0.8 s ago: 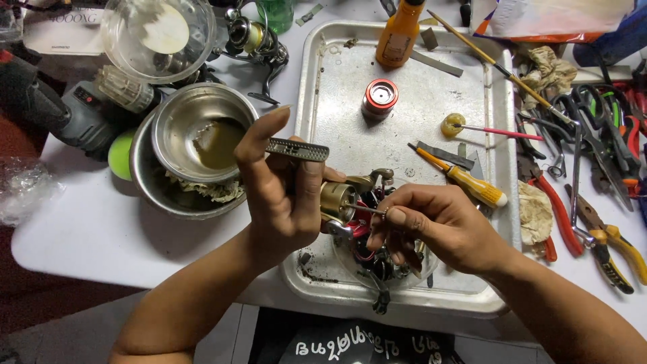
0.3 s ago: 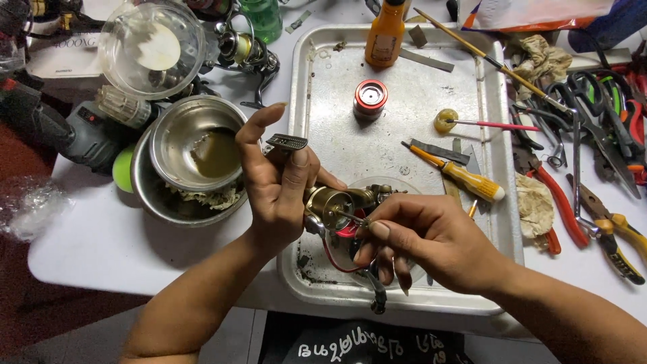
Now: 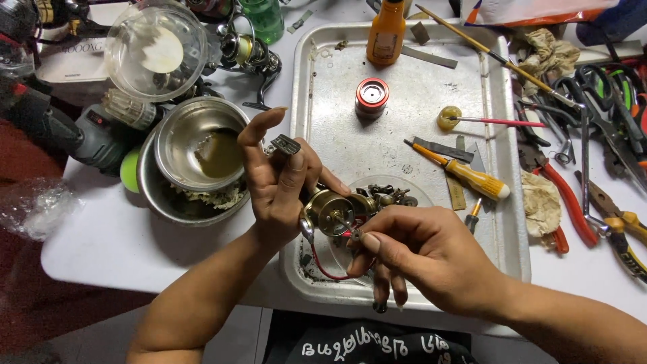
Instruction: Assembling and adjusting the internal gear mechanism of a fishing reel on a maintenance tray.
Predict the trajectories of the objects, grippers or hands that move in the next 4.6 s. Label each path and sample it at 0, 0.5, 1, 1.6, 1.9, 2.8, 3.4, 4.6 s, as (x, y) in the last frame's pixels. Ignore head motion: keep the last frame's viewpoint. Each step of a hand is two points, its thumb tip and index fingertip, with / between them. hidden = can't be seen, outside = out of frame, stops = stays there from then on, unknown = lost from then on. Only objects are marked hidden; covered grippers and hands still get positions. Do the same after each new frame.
gold fishing reel with red bail wire: (329, 209) (325, 216) (322, 217) (321, 217) (320, 218) (313, 195) (299, 180) (291, 176)
small metal toothed washer: (357, 236) (346, 245) (344, 246) (342, 245) (341, 247) (423, 199) (417, 143) (391, 147)
left hand: (300, 156)/(286, 116) (297, 160)/(284, 119) (293, 158)/(280, 118) (294, 162)/(279, 119) (295, 164)/(280, 116) (289, 130)/(285, 98) (273, 116)/(272, 89) (261, 114)/(260, 85)
right hand: (366, 238)/(361, 255) (356, 254)/(345, 266) (356, 253)/(341, 260) (351, 253)/(341, 266) (348, 255)/(338, 270) (426, 204)/(436, 209) (423, 147)/(430, 152) (364, 248)/(349, 218)

